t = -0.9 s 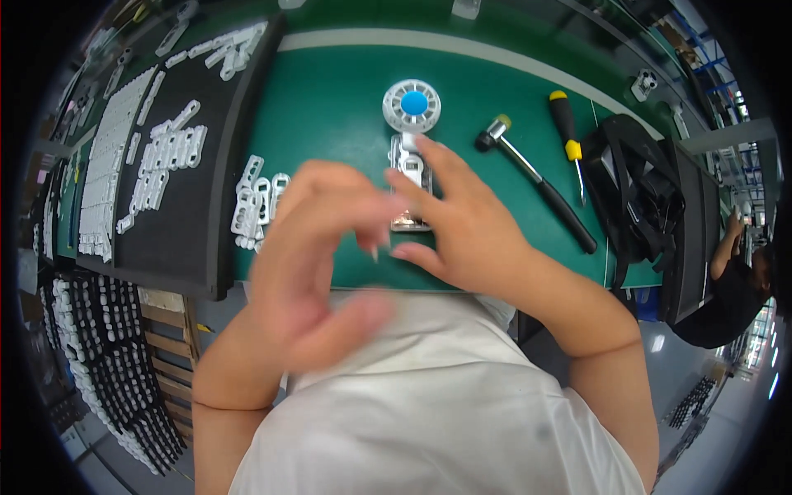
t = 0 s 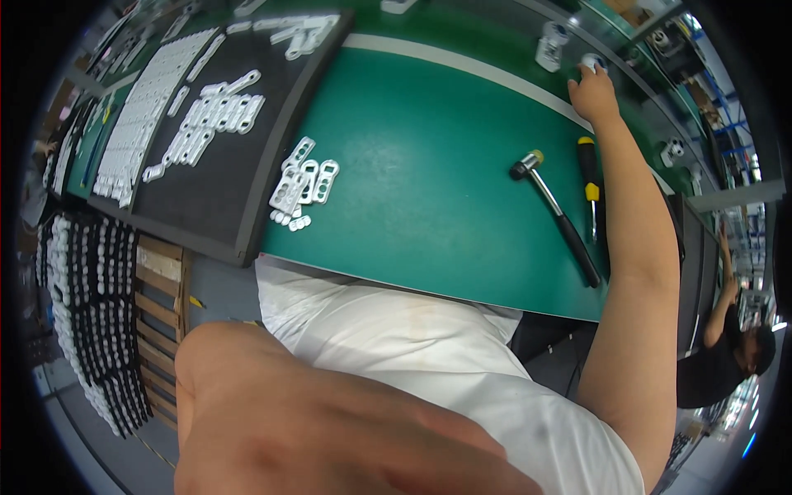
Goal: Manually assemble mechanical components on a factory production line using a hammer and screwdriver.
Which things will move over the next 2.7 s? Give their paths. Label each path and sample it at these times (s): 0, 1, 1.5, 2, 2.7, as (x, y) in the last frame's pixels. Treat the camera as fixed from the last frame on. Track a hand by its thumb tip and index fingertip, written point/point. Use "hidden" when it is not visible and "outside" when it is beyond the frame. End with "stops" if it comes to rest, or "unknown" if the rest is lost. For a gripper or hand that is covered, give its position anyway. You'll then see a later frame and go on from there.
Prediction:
white handheld fan with blue center: (593, 67) (624, 97) stops
white handheld fan with blue center: (552, 46) (500, 115) (448, 151) (450, 154) (443, 154)
white plastic cover plate: hidden hidden (451, 221) (487, 178) (475, 180)
left hand: outside (246, 133)/(240, 128) (397, 232)/(413, 226) (437, 211)/(452, 170) (445, 225)/(437, 168)
right hand: (571, 78)/(577, 61) (519, 163)/(529, 134) (461, 242)/(471, 211) (492, 215)/(488, 183) (480, 203)/(488, 179)

